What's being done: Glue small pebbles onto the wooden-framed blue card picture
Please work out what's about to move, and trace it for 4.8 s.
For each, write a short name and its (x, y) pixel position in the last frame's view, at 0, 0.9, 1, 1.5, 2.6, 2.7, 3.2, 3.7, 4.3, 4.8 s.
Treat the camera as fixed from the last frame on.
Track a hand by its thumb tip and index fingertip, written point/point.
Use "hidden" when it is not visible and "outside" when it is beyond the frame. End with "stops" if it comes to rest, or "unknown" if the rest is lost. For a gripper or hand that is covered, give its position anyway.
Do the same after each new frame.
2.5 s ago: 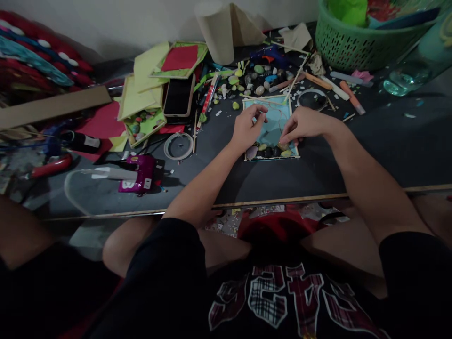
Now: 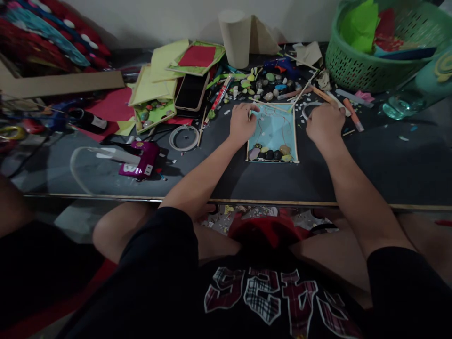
white tape roll: (314, 111) (288, 99) (288, 99) (290, 100) (320, 104) (321, 109) stops
small yellow-green pebble: (244, 107) (244, 107) (244, 107) (244, 107) (244, 107) (244, 107) (244, 107) (244, 107) (268, 109) (278, 114)
left hand: (251, 117)/(258, 113) (276, 118)/(278, 103) (278, 120)/(281, 105) (281, 124)/(279, 118) (269, 117)/(269, 114) (273, 120)/(273, 117) (254, 104)/(248, 90) (249, 110)/(241, 107) (265, 110)/(261, 107) (275, 120)/(272, 116)
right hand: (308, 117)/(309, 115) (282, 117)/(276, 106) (282, 116)/(273, 107) (283, 115)/(278, 116) (290, 111)/(291, 104) (281, 113)/(281, 111) (288, 107)/(284, 108) (287, 113)/(286, 108) (277, 119)/(282, 105) (278, 116)/(281, 101)

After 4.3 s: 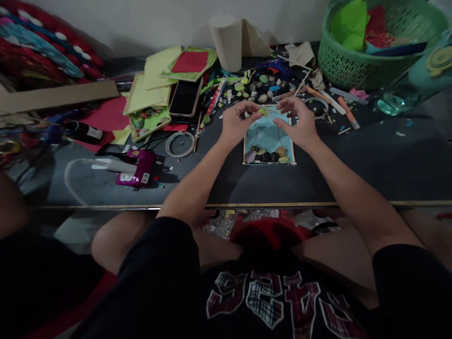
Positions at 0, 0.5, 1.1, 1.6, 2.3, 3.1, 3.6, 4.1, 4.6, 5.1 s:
small yellow-green pebble: (263, 111) (273, 116) (273, 118) (271, 121) (270, 117) (272, 117) (270, 122) (270, 124) (270, 120) (270, 117)
left hand: (261, 111)/(256, 109) (271, 121)/(267, 117) (271, 128)/(269, 111) (274, 131)/(270, 119) (270, 126)/(267, 117) (267, 125)/(263, 118) (269, 127)/(264, 116) (270, 130)/(263, 122) (267, 126)/(261, 127) (262, 122)/(258, 132)
right hand: (272, 120)/(277, 105) (273, 118)/(276, 101) (278, 114)/(274, 96) (276, 119)/(275, 99) (276, 121)/(276, 97) (274, 119)/(276, 98) (271, 123)/(276, 97) (269, 124)/(277, 96) (274, 117)/(273, 97) (273, 114)/(272, 98)

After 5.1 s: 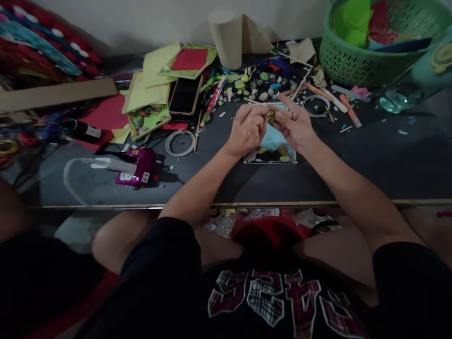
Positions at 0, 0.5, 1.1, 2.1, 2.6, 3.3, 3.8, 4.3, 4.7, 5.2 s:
small yellow-green pebble: (271, 115) (281, 111) (279, 116) (273, 147) (271, 148) (274, 148) (271, 137) (269, 113) (271, 115) (273, 117)
left hand: (263, 120)/(258, 131) (263, 112)/(269, 110) (261, 115)/(257, 116) (241, 108)/(242, 107) unknown
right hand: (274, 112)/(273, 96) (280, 104)/(286, 85) (278, 111)/(290, 88) (269, 143)/(270, 130) (272, 148)/(266, 129) (286, 111)/(284, 113) (276, 128)/(278, 117) (281, 115)/(279, 118) (277, 118)/(276, 116) (275, 120)/(275, 117)

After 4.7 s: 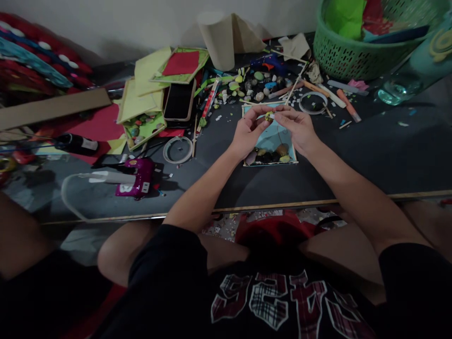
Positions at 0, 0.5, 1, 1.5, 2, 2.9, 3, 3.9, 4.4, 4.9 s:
right hand: (275, 118)/(274, 116) (273, 121)/(273, 117) (271, 122)/(283, 120) (270, 121)/(280, 104) (269, 125)/(274, 112) (269, 125)/(276, 108) (269, 124)/(276, 108) (270, 125)/(278, 110) stops

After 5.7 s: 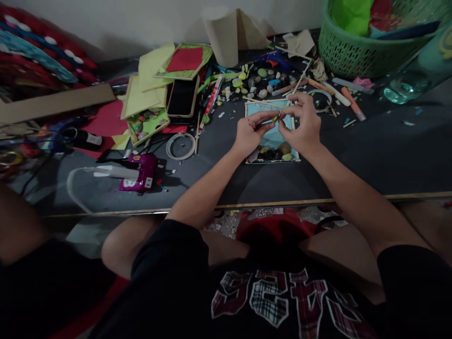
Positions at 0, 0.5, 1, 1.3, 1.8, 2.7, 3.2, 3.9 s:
small yellow-green pebble: (275, 119) (278, 120) (274, 117) (273, 119) (276, 145) (278, 146) (275, 146) (274, 146)
left hand: (276, 127)/(278, 115) (278, 126)/(270, 123) (271, 119)/(270, 111) (270, 120)/(274, 112) (275, 148)/(277, 143) (275, 146)/(274, 144) (277, 141)/(276, 143) (251, 119)/(249, 113)
right hand: (278, 123)/(281, 109) (278, 126)/(282, 117) (295, 109)/(301, 99) (297, 101)/(302, 104) (293, 106)/(293, 105) (293, 111)/(297, 98) (307, 104)/(308, 104) (305, 102)/(306, 106)

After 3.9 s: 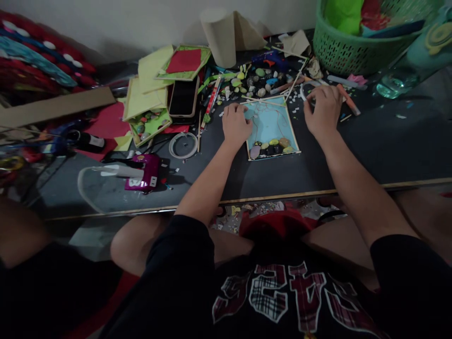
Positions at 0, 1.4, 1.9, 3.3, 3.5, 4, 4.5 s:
white tape roll: (313, 94) (280, 116) (283, 121) (302, 99) stops
grayish-purple pebble: hidden hidden hidden hidden (243, 86) (264, 100) (267, 109)
left hand: (250, 117)/(248, 111) (273, 118)/(273, 112) (277, 122)/(274, 123) (231, 97)/(227, 89) (234, 99)/(232, 85) (261, 109)/(261, 96) (263, 114)/(264, 107)
right hand: (302, 99)/(304, 103) (273, 122)/(268, 118) (280, 123)/(278, 127) (231, 90)/(246, 87) (242, 89)/(246, 85) (259, 98)/(265, 109) (266, 104)/(263, 114)

